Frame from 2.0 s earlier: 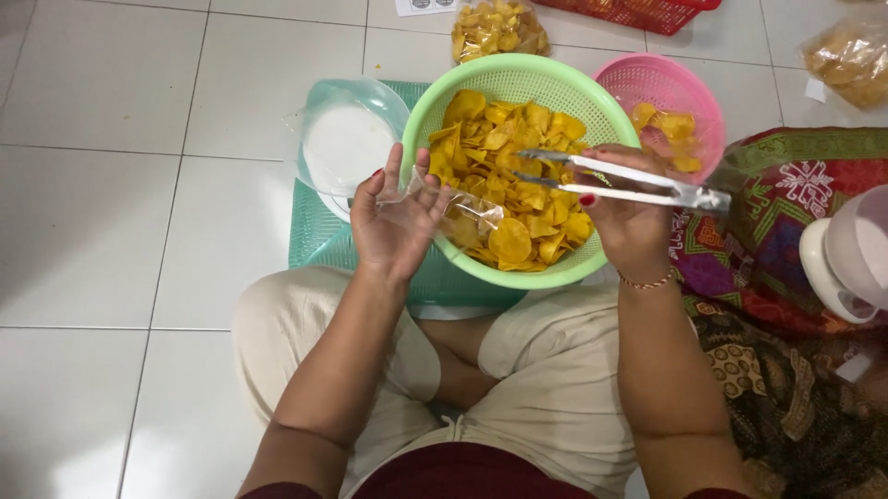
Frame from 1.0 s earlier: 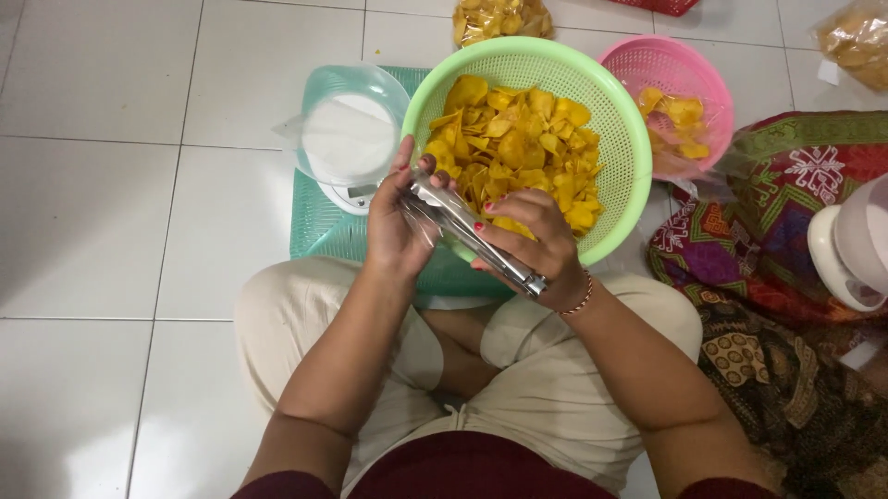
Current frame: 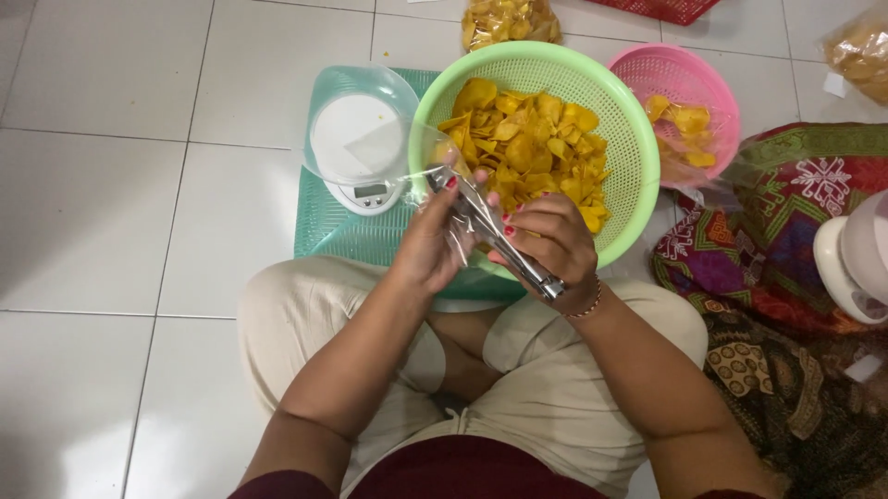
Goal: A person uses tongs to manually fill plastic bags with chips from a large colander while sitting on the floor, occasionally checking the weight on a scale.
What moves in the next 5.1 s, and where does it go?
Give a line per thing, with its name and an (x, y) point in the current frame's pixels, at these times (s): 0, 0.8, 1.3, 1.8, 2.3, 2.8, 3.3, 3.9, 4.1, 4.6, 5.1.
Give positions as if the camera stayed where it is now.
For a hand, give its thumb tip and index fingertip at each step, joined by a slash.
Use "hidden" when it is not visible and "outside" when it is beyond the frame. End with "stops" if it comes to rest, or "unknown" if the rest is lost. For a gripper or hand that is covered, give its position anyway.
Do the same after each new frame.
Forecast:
metal tongs: (495, 234) (472, 258) (485, 253) (608, 201) (636, 169) (576, 181) (654, 207) (562, 289) (561, 286) (558, 259) (618, 165)
small clear plastic bag: (430, 187) (428, 213) (436, 217) (420, 192) (421, 200) (419, 199) (405, 188) (421, 205) (420, 207) (423, 205) (406, 185)
yellow chip: hidden hidden hidden hidden hidden hidden (503, 185) (445, 224) (428, 211) (424, 196) (385, 181)
left hand: (449, 184)/(460, 160) (402, 166)/(401, 124) (415, 173)/(392, 146) (359, 151)/(361, 140) (353, 146)/(373, 136) (354, 149)/(371, 140) (331, 142)/(361, 135) (353, 145)/(394, 147) (346, 145)/(389, 142) (376, 147)/(405, 140) (333, 149)/(361, 144)
right hand: (487, 249)/(503, 231) (472, 283)/(483, 265) (467, 261)/(486, 229) (593, 212)/(605, 181) (611, 171)/(624, 153) (557, 189)/(565, 168) (638, 221)/(659, 189) (539, 295)/(539, 280) (538, 296)/(541, 273) (530, 274)/(546, 249) (595, 168)/(619, 154)

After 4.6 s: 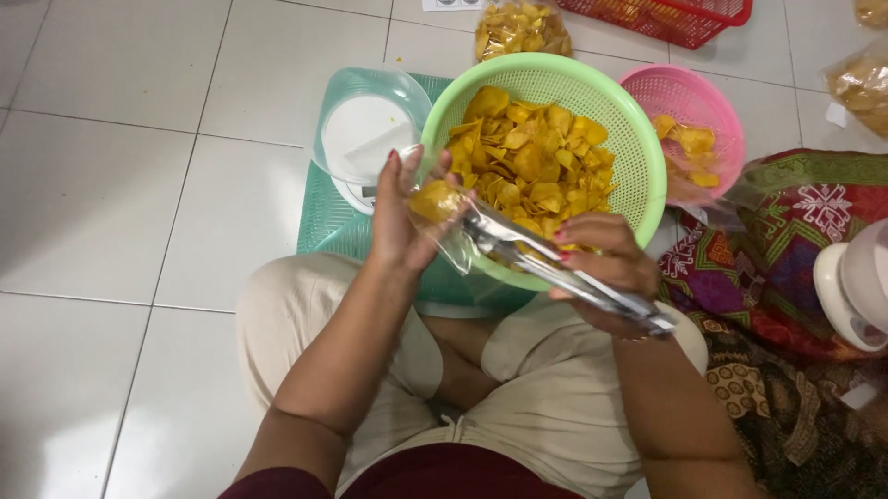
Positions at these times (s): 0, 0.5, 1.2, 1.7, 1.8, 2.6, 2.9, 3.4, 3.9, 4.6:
metal tongs: (566, 270) (627, 182) (655, 175) (612, 178) (612, 179) (661, 169) (619, 181) (638, 177) stops
small clear plastic bag: (433, 211) (417, 190) (426, 196) (426, 197) stops
yellow chip: (434, 202) (396, 186) stops
left hand: (390, 152)/(419, 146) (348, 150)/(374, 148) (361, 150)/(382, 150) stops
right hand: (538, 284)/(555, 260) (604, 183)/(629, 171) (649, 170)/(650, 173) (591, 176)/(619, 167) (594, 175)/(614, 168) (647, 171)/(662, 162) (597, 186)/(616, 166) (627, 177)/(634, 170) (627, 175)/(631, 166) (629, 179)/(625, 167)

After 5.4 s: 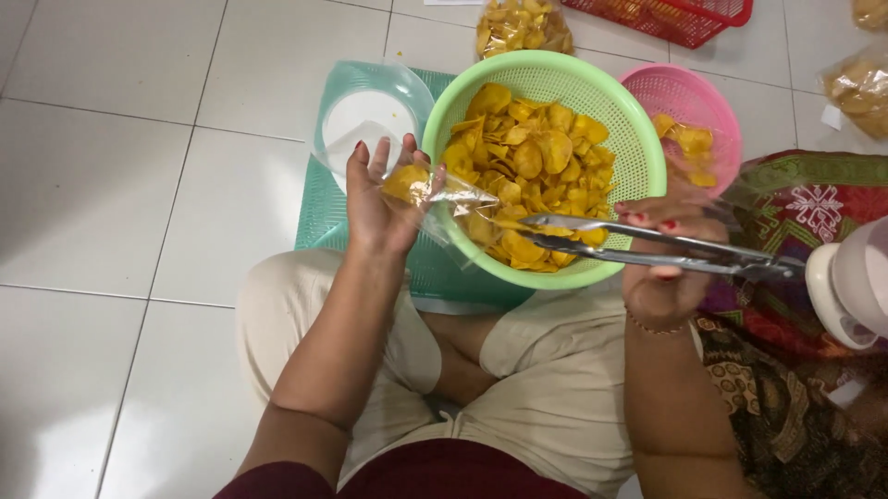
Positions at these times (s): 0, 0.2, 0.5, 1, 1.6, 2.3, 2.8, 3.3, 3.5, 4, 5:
metal tongs: (663, 247) (614, 265) (589, 270) (582, 289) (625, 280) (540, 291) (537, 283) (516, 265) (533, 277) (586, 266) (581, 191)
small clear plastic bag: (426, 195) (433, 202) (431, 203) (419, 197) (425, 205) (447, 217) (447, 218) (459, 205) (444, 210) (443, 204) (435, 191)
yellow chip: (407, 184) (415, 190) (413, 187) (394, 178) (401, 185) (426, 194) (431, 197) (446, 173) (419, 173) (406, 162) (388, 157)
yellow chip: (511, 223) (478, 229) (452, 214) (431, 203) (433, 213) (454, 212) (451, 205) (444, 204) (442, 203) (422, 186) (402, 176)
left hand: (362, 146)/(383, 137) (371, 150)/(396, 145) (369, 149)/(395, 145) (348, 142)/(374, 138) (356, 144)/(381, 139) (386, 149)/(408, 145) (392, 148)/(417, 143) (427, 163)/(449, 152) (397, 146)/(423, 140) (384, 142)/(407, 133) (368, 142)/(384, 128)
right hand: (661, 262)/(668, 229) (603, 284)/(611, 250) (571, 291)/(587, 258) (563, 317)/(579, 279) (609, 310)/(621, 277) (524, 305)/(532, 285) (521, 302)/(525, 278) (506, 279)/(512, 255) (520, 298)/(531, 270) (563, 286)/(582, 253) (561, 199)/(579, 178)

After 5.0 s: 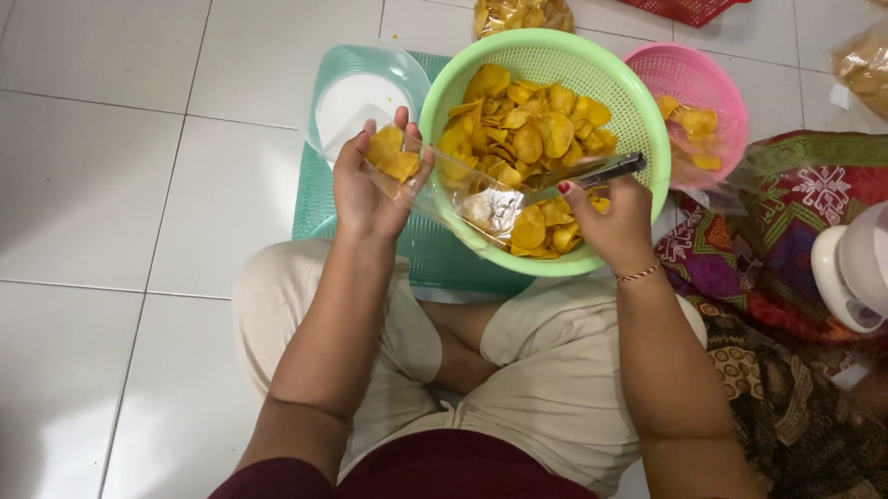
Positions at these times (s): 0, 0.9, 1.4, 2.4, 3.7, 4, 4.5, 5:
metal tongs: (583, 179) (628, 164) (665, 151) (617, 160) (655, 213) (669, 186) (611, 177) (616, 172)
yellow chip: hidden hidden hidden hidden (448, 187) (404, 176) stops
right hand: (562, 187)/(580, 166) (618, 163)/(623, 153) (649, 154)/(668, 137) (615, 157)/(615, 150) (669, 243)/(671, 193) (668, 207)/(682, 161) (590, 184)/(601, 160) (599, 178)/(606, 158)

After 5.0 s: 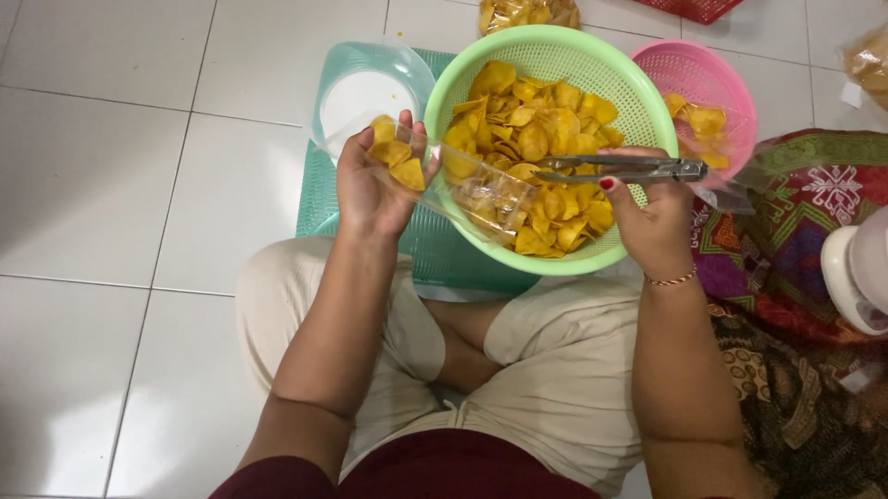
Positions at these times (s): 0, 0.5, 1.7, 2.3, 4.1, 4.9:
metal tongs: (622, 169) (600, 180) (662, 170) (725, 149) (742, 212) (439, 368)
small clear plastic bag: (437, 177) (439, 178) (423, 168) (439, 181) hidden (333, 289)
yellow chip: hidden hidden (533, 197) (437, 187) hidden (327, 290)
left hand: (368, 131)/(387, 122) (370, 130)/(390, 122) (370, 143)/(383, 124) (362, 147)/(377, 139) unknown
right hand: (604, 175)/(611, 155) (583, 186)/(595, 174) (680, 172)/(679, 154) (760, 153)/(738, 141) (742, 241)/(756, 191) (453, 380)/(444, 367)

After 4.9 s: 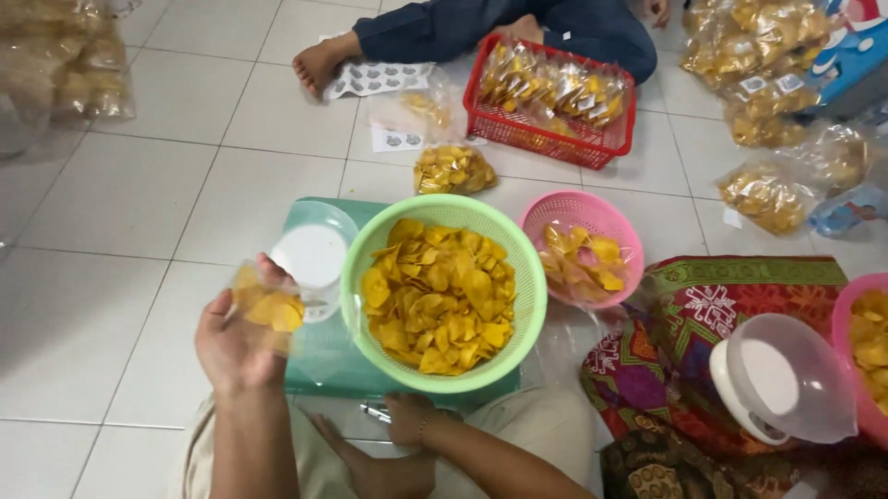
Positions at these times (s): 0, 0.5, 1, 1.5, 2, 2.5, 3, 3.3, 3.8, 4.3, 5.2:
metal tongs: (386, 413) (421, 354) (412, 359) (575, 359) (544, 288) (544, 290) (578, 276) (587, 280) (534, 295) (584, 297) (633, 350)
small clear plastic bag: (289, 316) (279, 290) (321, 278) (405, 236) (396, 261) (397, 260) (401, 262) (399, 262) (418, 261) stops
yellow chip: (284, 316) (274, 294) (316, 278) (397, 239) (390, 263) (393, 266) (398, 270) (396, 270) (413, 267) stops
left hand: (226, 299)/(257, 258) (224, 269)/(256, 236) (272, 246)/(302, 227) (353, 196)/(380, 178) (350, 220)/(369, 209) (352, 222)/(368, 212) (356, 224)/(374, 214) (355, 224)/(372, 214) (373, 223)/(390, 212) (372, 231)/(392, 220) (376, 236)/(390, 220)
right hand: (395, 425)/(391, 414) (432, 366)/(433, 359) (429, 370)/(425, 350) (565, 349)/(571, 328) (537, 266)/(564, 265) (521, 294)/(561, 264) (550, 275)/(572, 264) (557, 280)/(580, 270) (508, 289)/(533, 278) (556, 291)/(576, 289) (606, 360)/(633, 339)

